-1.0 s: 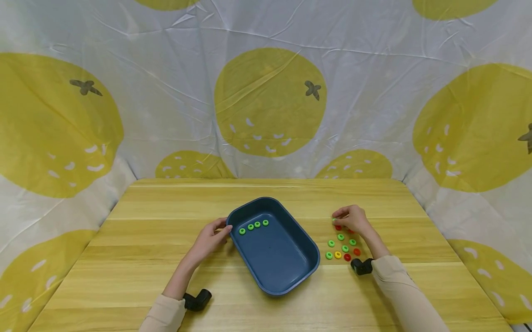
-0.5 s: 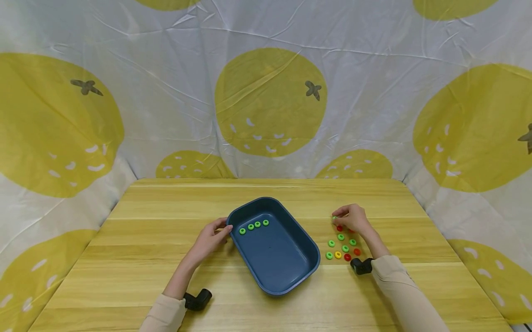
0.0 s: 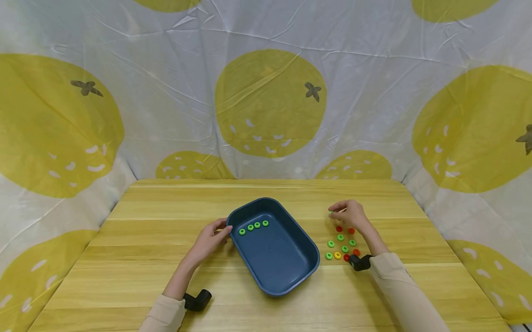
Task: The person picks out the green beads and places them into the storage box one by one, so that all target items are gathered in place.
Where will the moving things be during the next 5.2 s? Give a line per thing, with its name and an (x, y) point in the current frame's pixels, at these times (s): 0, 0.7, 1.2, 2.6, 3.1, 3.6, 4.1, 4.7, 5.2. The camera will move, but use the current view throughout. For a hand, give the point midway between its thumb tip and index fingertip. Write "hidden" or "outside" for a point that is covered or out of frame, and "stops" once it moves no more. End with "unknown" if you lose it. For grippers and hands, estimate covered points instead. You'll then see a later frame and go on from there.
green bead: (331, 213) (311, 202) (292, 198) (247, 226) (244, 238) stops
right hand: (325, 213) (304, 202) (284, 199) (239, 228) (235, 241) (236, 241) (234, 229) (237, 223) (248, 216)

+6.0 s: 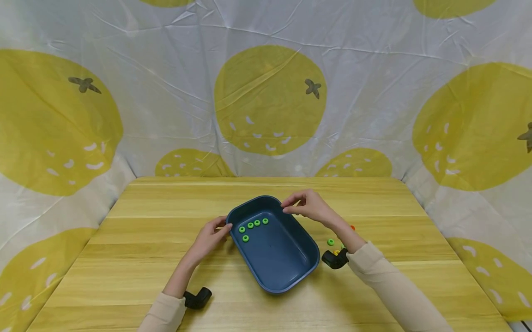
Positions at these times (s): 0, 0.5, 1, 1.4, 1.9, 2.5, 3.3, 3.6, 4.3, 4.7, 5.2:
green bead: (331, 242) (331, 242) (331, 242) (331, 242) (331, 242) (330, 238) (324, 229) (320, 223) (303, 209) (289, 204) (275, 204)
right hand: (278, 209) (292, 212) (306, 220) (313, 226) (321, 238) (324, 242) (318, 232) (315, 225) (297, 211) (283, 207) (268, 206)

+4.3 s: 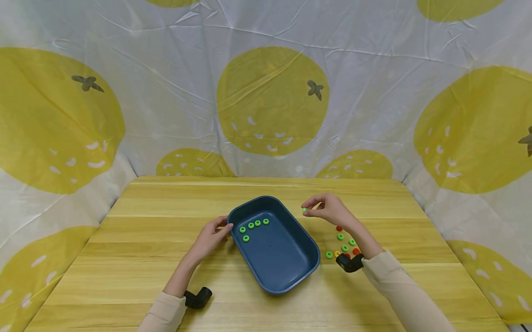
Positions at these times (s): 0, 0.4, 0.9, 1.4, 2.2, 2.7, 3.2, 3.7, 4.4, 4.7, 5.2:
green bead: (304, 209) (290, 204) (276, 205) (254, 217) (252, 234) stops
right hand: (298, 212) (285, 207) (269, 207) (248, 219) (244, 236) (244, 230) (242, 225) (244, 218) (264, 207) (276, 206) (298, 213)

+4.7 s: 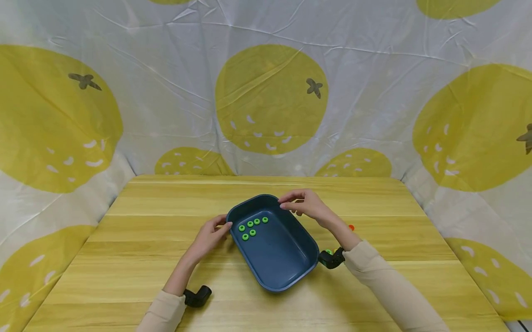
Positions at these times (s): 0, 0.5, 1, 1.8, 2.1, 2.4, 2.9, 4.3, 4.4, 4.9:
green bead: (339, 235) (339, 235) (339, 235) (339, 235) (339, 235) (339, 234) (338, 232) (303, 203) (298, 202) (274, 200)
right hand: (275, 204) (297, 212) (308, 215) (332, 228) (333, 235) (333, 237) (331, 235) (296, 206) (292, 204) (268, 202)

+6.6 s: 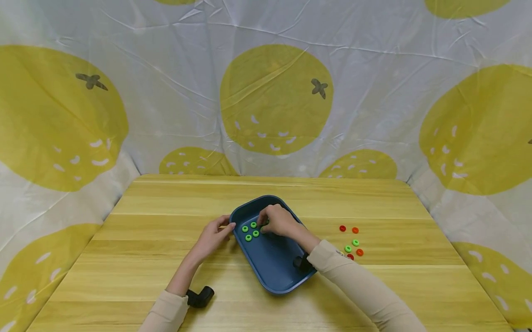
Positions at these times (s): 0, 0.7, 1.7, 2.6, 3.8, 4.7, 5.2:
green bead: (332, 254) (332, 254) (332, 254) (332, 254) (332, 255) (331, 241) (323, 225)
right hand: (253, 229) (252, 216) (282, 208) (313, 216) (324, 253) (324, 243) (316, 227)

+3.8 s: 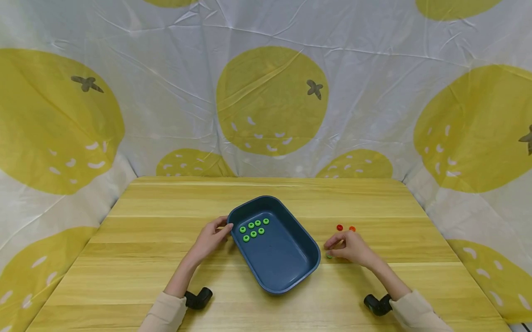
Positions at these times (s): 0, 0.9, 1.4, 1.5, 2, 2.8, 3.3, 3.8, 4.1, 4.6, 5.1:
green bead: (329, 254) (328, 240) (320, 224) (317, 222) (299, 212) (276, 204) (266, 209) (266, 223) stops
right hand: (321, 252) (321, 242) (313, 227) (310, 223) (292, 214) (269, 206) (259, 211) (257, 225) (259, 228) (258, 227) (253, 219)

